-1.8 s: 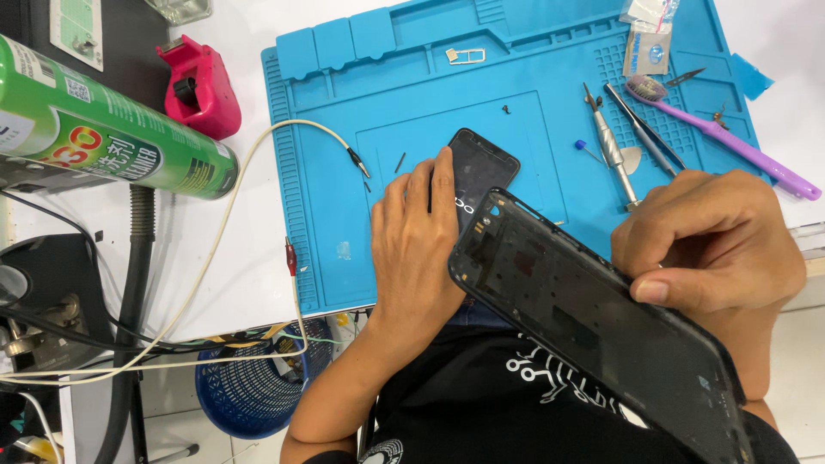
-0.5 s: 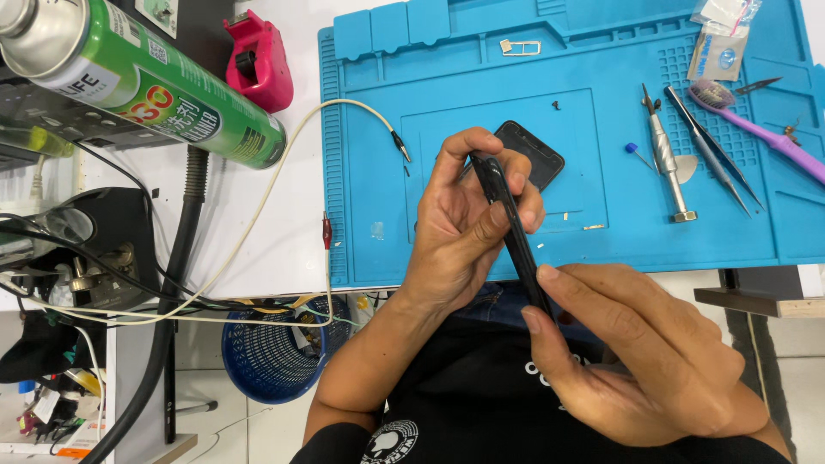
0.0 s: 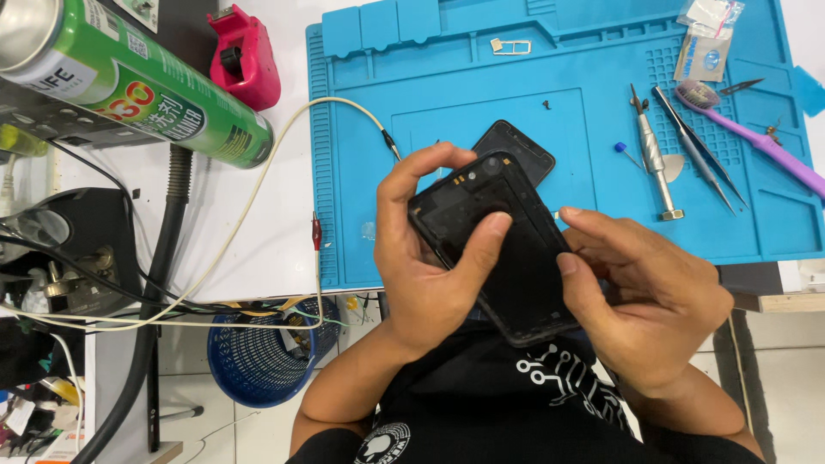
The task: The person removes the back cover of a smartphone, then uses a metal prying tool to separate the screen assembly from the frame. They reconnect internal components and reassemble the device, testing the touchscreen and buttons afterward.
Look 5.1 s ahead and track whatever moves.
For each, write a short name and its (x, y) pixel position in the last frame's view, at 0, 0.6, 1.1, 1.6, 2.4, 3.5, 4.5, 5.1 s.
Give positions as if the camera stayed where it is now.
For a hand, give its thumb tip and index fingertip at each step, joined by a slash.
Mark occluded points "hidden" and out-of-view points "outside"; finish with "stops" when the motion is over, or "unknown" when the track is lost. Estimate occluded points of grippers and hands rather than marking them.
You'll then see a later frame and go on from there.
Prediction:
black phone back cover: (503, 247) (514, 253) (508, 246) (556, 261) (548, 265) (545, 268) (555, 254) (559, 281)
metal tweezers: (697, 147) (697, 147) (697, 147) (697, 147) (669, 239) (653, 197) (670, 209) (558, 261)
left hand: (502, 225)/(451, 161) (538, 227)/(536, 211) (536, 222)/(514, 204) (522, 239)/(526, 230) (519, 233)/(521, 222) (515, 240)/(520, 237) (521, 227)/(524, 229) (536, 254)/(531, 252)
right hand: (562, 255)/(579, 220) (571, 245)/(571, 213) (564, 242)/(558, 209) (714, 156)/(729, 130) (613, 249)/(627, 233) (605, 220)/(607, 214) (648, 221)/(652, 206) (613, 214)/(519, 224)

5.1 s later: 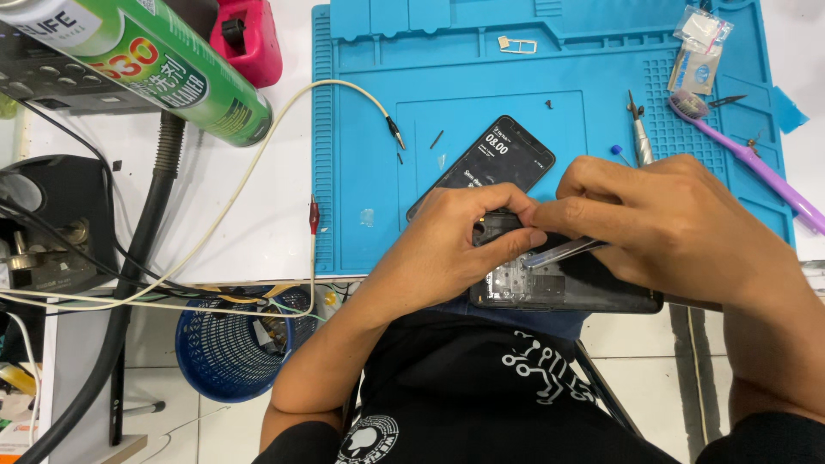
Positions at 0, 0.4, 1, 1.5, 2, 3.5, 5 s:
black phone back cover: (565, 271) (549, 253) (537, 235) (540, 234) (539, 231) (548, 230) (545, 272)
metal tweezers: (567, 250) (575, 227) (580, 210) (579, 210) (577, 207) (596, 202) (661, 258)
left hand: (545, 243)/(539, 242) (528, 241)/(538, 222) (533, 220)/(544, 188) (537, 217)/(546, 190) (538, 215)/(546, 186) (517, 219)/(536, 193) (534, 239)/(518, 237)
right hand: (617, 209)/(530, 214) (581, 212)/(569, 210) (565, 195)/(565, 196) (561, 193)/(565, 203) (557, 194)/(562, 202) (544, 188)/(606, 169) (585, 246)/(604, 254)

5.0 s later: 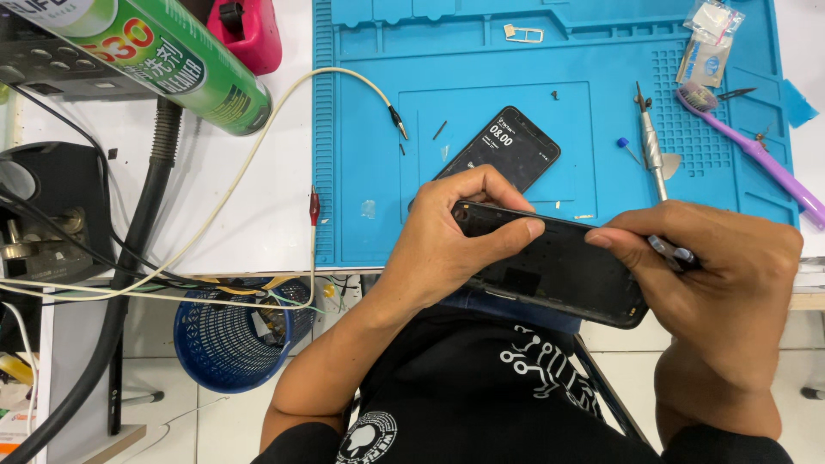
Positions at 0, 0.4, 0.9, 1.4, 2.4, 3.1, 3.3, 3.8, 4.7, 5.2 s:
black phone back cover: (552, 264) (550, 264) (557, 230) (465, 171) (740, 120) (723, 114) (690, 123) (623, 148) (602, 161) (604, 169)
black smartphone: (495, 160) (495, 160) (495, 160) (495, 160) (502, 171) (527, 145) (534, 138) (579, 149) (578, 153) (577, 160)
metal tweezers: (670, 251) (688, 287) (653, 360) (702, 115) (699, 137) stops
left hand: (541, 230)/(525, 229) (543, 241)/(529, 236) (544, 233)/(534, 214) (405, 162)/(402, 134) (504, 236)/(474, 150) (513, 205)/(480, 132) (525, 209)/(481, 130) (566, 238)/(530, 132) (564, 241)/(542, 136) (566, 245)/(543, 154)
right hand: (592, 238)/(612, 247) (596, 247)/(619, 248) (630, 283)/(637, 265) (683, 138)/(704, 125) (793, 168)/(689, 127) (766, 174)/(668, 121) (714, 195)/(630, 134) (579, 267)/(574, 140) (561, 258)/(559, 150) (682, 261)/(612, 171)

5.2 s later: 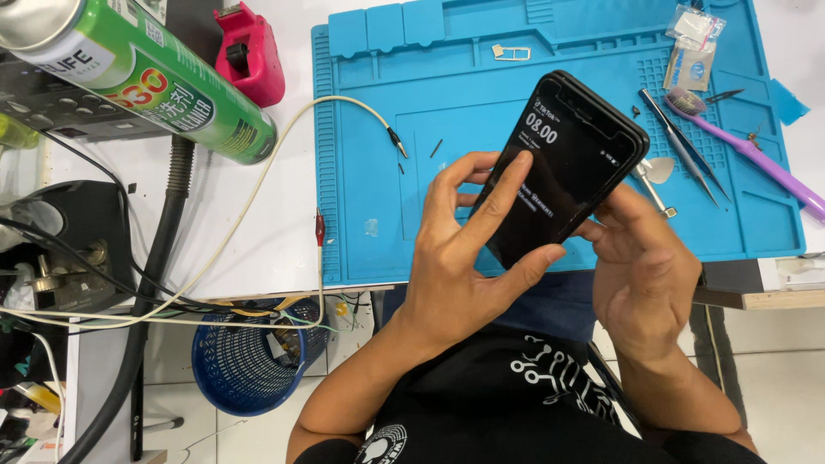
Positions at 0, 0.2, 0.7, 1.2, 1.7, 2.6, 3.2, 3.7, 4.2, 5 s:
black phone back cover: (586, 180) (584, 188) (565, 186) (563, 202) (536, 234) (530, 258) (527, 245) (522, 267) (518, 253) (519, 269)
black smartphone: (557, 174) (559, 181) (545, 189) (547, 210) (528, 258) (525, 283) (519, 260) (520, 282) (517, 270) (518, 278)
left hand: (557, 254)/(527, 170) (554, 254)/(527, 178) (545, 256)/(521, 188) (549, 264)/(522, 218) (496, 236)/(512, 212) (527, 245)/(547, 224) (480, 232)/(483, 211) (520, 281)/(508, 259) (525, 268)/(518, 250) (520, 287)/(502, 260)
right hand: (666, 264)/(598, 180) (677, 224)/(647, 138) (600, 254)/(599, 168) (578, 222)/(579, 212) (568, 246)/(583, 264) (539, 271)/(537, 262) (544, 279)/(544, 263) (566, 277)/(546, 272) (576, 248)/(587, 288) (525, 288)/(545, 271)

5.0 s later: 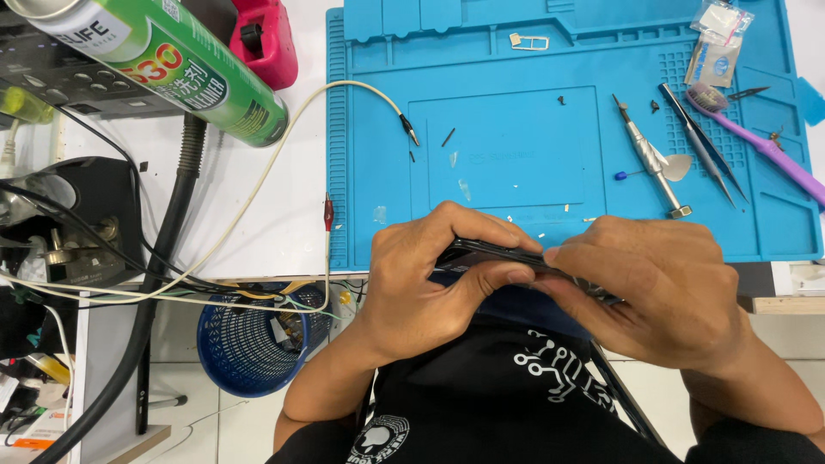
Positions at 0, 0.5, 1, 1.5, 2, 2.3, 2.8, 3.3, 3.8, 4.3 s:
black phone back cover: (531, 259) (533, 257) (540, 252) (538, 250) (547, 245) (554, 229) (555, 225) (554, 222) (524, 191) (555, 229)
black smartphone: (531, 267) (537, 269) (543, 263) (543, 263) (545, 258) (546, 246) (545, 243) (543, 242) (521, 215) (550, 244)
left hand: (532, 276)/(515, 248) (534, 273)/(523, 245) (536, 264)/(529, 241) (539, 264)/(531, 241) (539, 257)/(527, 225) (526, 242)/(502, 230) (527, 239)/(509, 225) (529, 237)/(509, 220) (464, 211)/(450, 198) (550, 239)/(531, 236)
right hand: (536, 279)/(557, 262) (537, 279)/(555, 259) (542, 279)/(560, 260) (540, 273)/(552, 251) (548, 277)/(580, 236) (558, 255)/(583, 220) (561, 255)/(609, 211) (560, 251)/(581, 224) (642, 229)/(600, 194) (579, 242)/(552, 224)

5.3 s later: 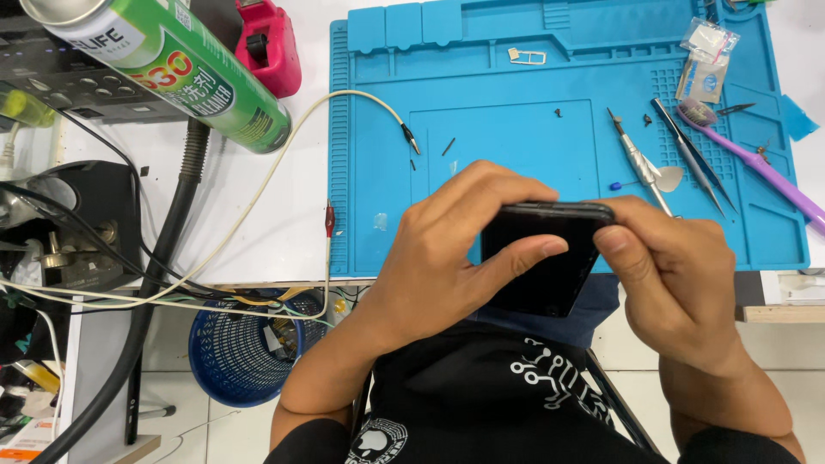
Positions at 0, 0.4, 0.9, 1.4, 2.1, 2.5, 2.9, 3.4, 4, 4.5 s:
black phone back cover: (548, 214) (549, 242) (534, 233) (530, 255) (569, 253) (583, 258) (582, 259) (581, 257) (575, 266) (587, 259)
black smartphone: (541, 264) (553, 272) (530, 253) (527, 261) (561, 269) (566, 279) (566, 283) (565, 280) (572, 276) (581, 273)
left hand: (559, 253)/(552, 206) (558, 260)/(561, 239) (517, 247)/(529, 217) (535, 271)/(533, 254) (518, 260)/(536, 245) (547, 272)/(541, 272) (525, 268)/(518, 279) (524, 268)/(512, 285) (554, 286)/(537, 278) (561, 288)/(563, 267)
right hand: (611, 239)/(576, 230) (594, 256)/(562, 239) (566, 265)/(553, 238) (547, 283)/(550, 256) (600, 257)/(602, 236) (568, 274)/(571, 264) (585, 271)/(585, 251) (589, 261)/(587, 246) (588, 280)/(602, 257) (602, 268)/(634, 240)

